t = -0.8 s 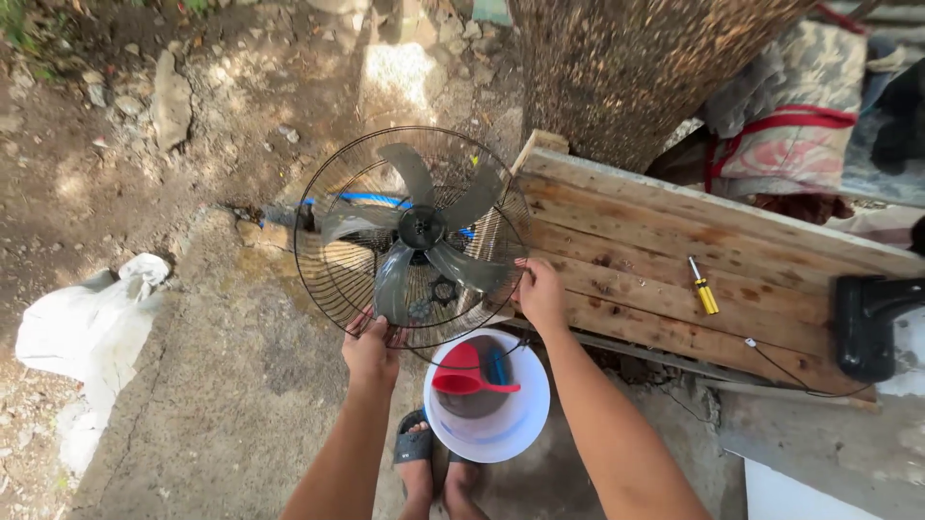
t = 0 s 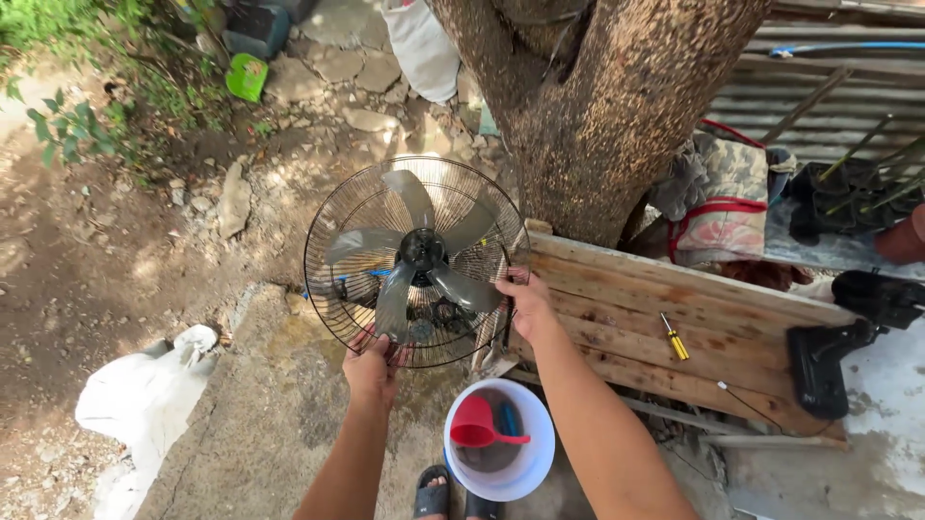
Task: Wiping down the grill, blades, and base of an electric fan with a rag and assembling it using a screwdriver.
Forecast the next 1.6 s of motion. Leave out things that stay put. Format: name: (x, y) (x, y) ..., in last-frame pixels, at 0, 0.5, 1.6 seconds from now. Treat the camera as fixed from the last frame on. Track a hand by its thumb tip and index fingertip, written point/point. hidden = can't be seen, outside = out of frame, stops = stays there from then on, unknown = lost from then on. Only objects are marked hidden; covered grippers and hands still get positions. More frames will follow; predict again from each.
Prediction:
black wire fan grill: (416, 261) (415, 252) (373, 171)
gray five-blade fan propeller: (422, 248) (423, 241) (352, 128)
left hand: (385, 338)/(373, 327) (370, 315)/(337, 317) (341, 146)/(332, 153)
right hand: (499, 279)/(502, 271) (498, 279)/(504, 266) (460, 201)/(460, 199)

